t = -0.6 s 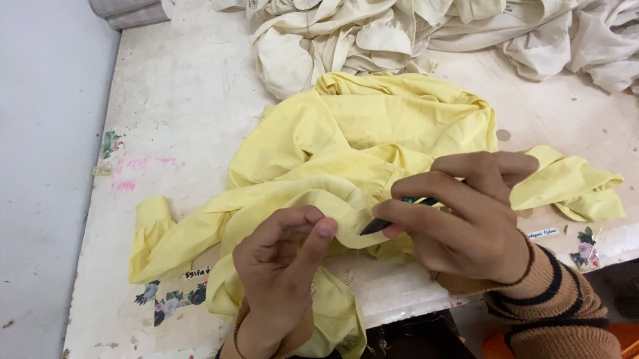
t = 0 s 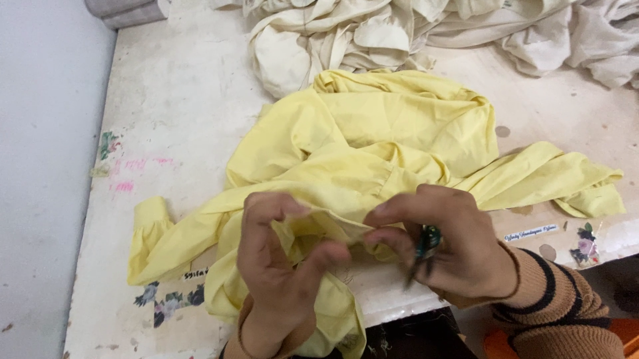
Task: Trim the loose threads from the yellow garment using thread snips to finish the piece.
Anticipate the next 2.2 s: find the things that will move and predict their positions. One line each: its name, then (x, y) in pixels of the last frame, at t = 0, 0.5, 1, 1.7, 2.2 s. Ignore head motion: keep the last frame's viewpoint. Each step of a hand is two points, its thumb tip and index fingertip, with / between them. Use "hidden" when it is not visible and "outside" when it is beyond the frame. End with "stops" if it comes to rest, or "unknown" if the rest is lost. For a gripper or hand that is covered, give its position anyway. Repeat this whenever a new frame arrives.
yellow garment: (349, 170) (352, 170) (343, 169) (366, 162) (362, 171)
black and teal thread snips: (423, 249) (423, 211) (509, 118) (454, 211) (478, 233)
left hand: (340, 244)/(314, 210) (346, 237)/(350, 240) (274, 194)/(278, 194) (360, 175)/(368, 172) (295, 307)/(317, 259)
right hand: (376, 238)/(376, 216) (416, 209)/(400, 198) (489, 124)/(462, 125) (411, 229)/(409, 222) (461, 197)/(466, 192)

